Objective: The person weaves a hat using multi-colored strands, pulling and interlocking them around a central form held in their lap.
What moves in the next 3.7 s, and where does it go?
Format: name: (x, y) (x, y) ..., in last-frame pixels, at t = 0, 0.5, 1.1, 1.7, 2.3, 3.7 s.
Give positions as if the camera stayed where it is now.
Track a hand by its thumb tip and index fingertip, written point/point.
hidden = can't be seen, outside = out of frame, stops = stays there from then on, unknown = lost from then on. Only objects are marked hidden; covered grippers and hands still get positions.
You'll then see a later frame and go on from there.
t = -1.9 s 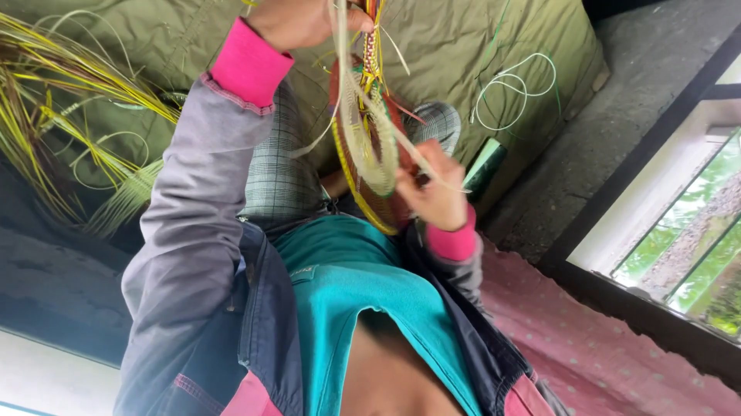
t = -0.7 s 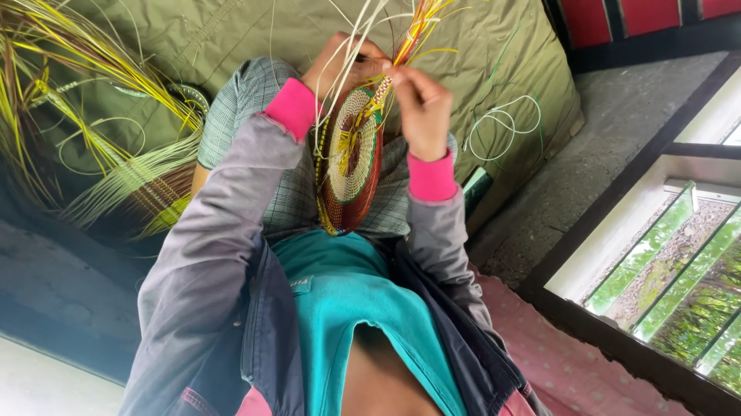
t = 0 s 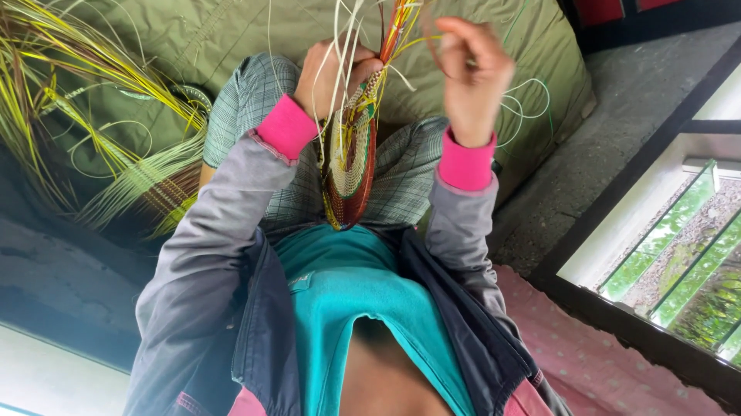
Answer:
multi-colored woven hat piece with loose strands: (351, 144) (356, 148) (361, 145) (366, 142) (382, 143) (373, 145)
left hand: (381, 59)/(376, 66) (381, 64)/(380, 64) (375, 68)/(364, 76) (371, 77)/(357, 86) (375, 79)/(373, 76) (368, 85)/(360, 90)
right hand: (451, 36)/(439, 24) (396, 67)/(396, 66) (366, 96)/(377, 99) (438, 47)/(389, 41) (390, 52)/(382, 56) (400, 67)/(402, 42)

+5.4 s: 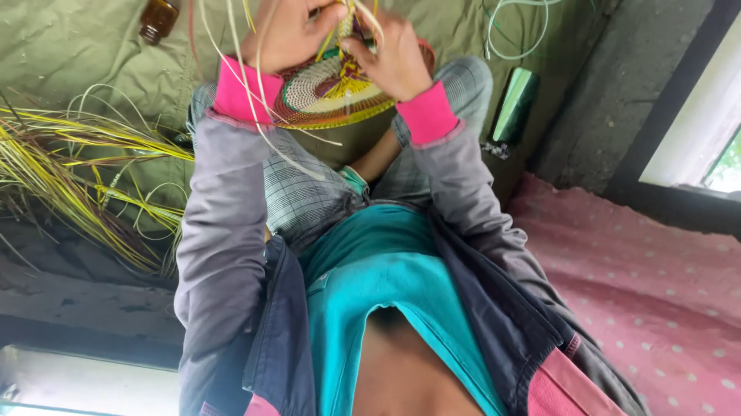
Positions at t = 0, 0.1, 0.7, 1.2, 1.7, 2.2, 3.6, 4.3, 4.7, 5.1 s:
multi-colored woven hat piece with loose strands: (339, 87) (342, 88) (336, 92) (341, 88) (332, 80) (316, 99) (360, 110) (346, 103) (343, 104) (333, 112)
right hand: (344, 35)/(354, 13) (346, 42)/(358, 22) (343, 50)/(349, 22) (359, 2)/outside outside (328, 69)/(322, 69) (364, 62)/(352, 59) (343, 48)/(347, 52) (351, 71)/(350, 68) (333, 91)/(328, 94)

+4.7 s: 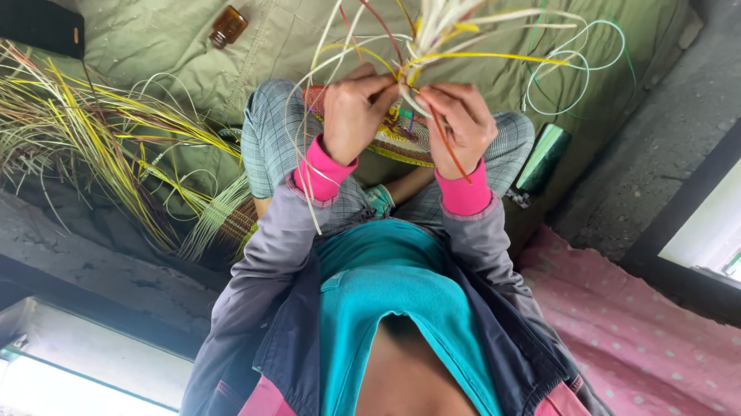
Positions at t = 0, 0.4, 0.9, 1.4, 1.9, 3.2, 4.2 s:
multi-colored woven hat piece with loose strands: (402, 125) (389, 131) (389, 135) (397, 143) (398, 150) (402, 133) (401, 138)
left hand: (404, 86)/(399, 86) (397, 88)/(383, 78) (381, 94)/(375, 95) (380, 92)/(374, 91) (381, 83)/(377, 78) (426, 60)/(419, 65) (439, 67)/(428, 76)
right hand: (418, 96)/(419, 94) (394, 112)/(388, 113) (389, 102)/(397, 110) (400, 121)/(405, 92) (398, 97)/(434, 24) (456, 70)/(457, 49) (431, 69)/(430, 67)

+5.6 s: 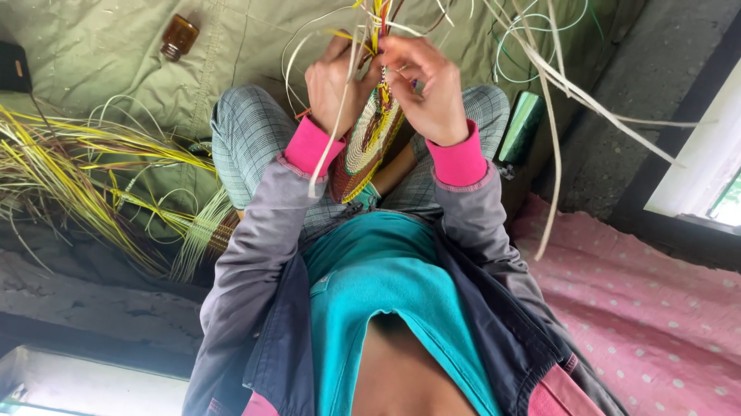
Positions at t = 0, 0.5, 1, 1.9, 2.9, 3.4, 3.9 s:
multi-colored woven hat piece with loose strands: (370, 129) (379, 126) (374, 134) (361, 142) (362, 148) stops
left hand: (379, 59)/(365, 56) (384, 65)/(378, 61) (387, 59)/(377, 56) (380, 83)/(380, 89) (393, 93)/(398, 84) (392, 92)/(386, 90) (387, 88)/(379, 94)
right hand: (398, 67)/(385, 40) (400, 34)/(400, 36) (379, 89)/(377, 96) (381, 114)/(376, 109) (396, 109)/(397, 107) (414, 89)/(407, 90) (392, 105)/(396, 105)

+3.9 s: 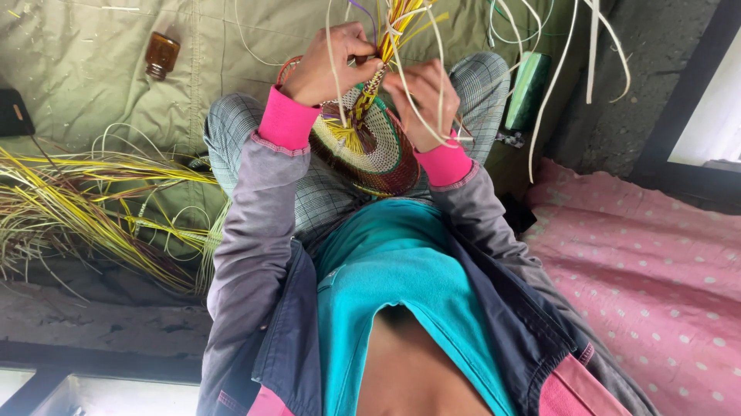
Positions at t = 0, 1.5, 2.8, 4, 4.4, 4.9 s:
multi-colored woven hat piece with loose strands: (359, 133) (310, 141) (361, 96) (372, 107) (379, 104) (380, 105)
left hand: (376, 61)/(370, 69) (257, 76)/(272, 58) unknown
right hand: (383, 79)/(387, 78) (279, 116)/(288, 119) (368, 22)/outside (370, 49)/(389, 53) (406, 29)/(397, 36) (413, 2)/outside

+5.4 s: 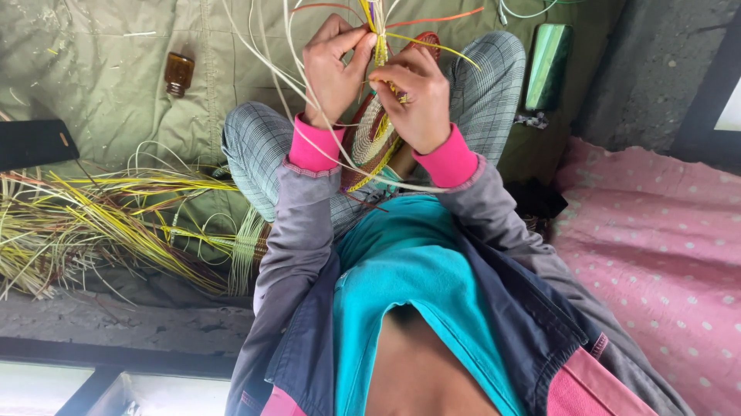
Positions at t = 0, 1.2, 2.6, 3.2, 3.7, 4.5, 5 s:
multi-colored woven hat piece with loose strands: (376, 125) (383, 119) (381, 119) (376, 107) (368, 116) (339, 97) (343, 100)
left hand: (372, 35)/(373, 33) (371, 40)/(364, 46) (378, 43)/(366, 45) (389, 31)/(374, 36) (391, 47)/(372, 51) (339, 21)/(336, 27) (347, 27)/(333, 41)
right hand: (375, 73)/(372, 78) (367, 28)/(364, 36) (392, 81)/(378, 82) (392, 39)/(410, 37) (393, 54)/(416, 59) (398, 43)/(401, 35) (363, 53)/(360, 38)

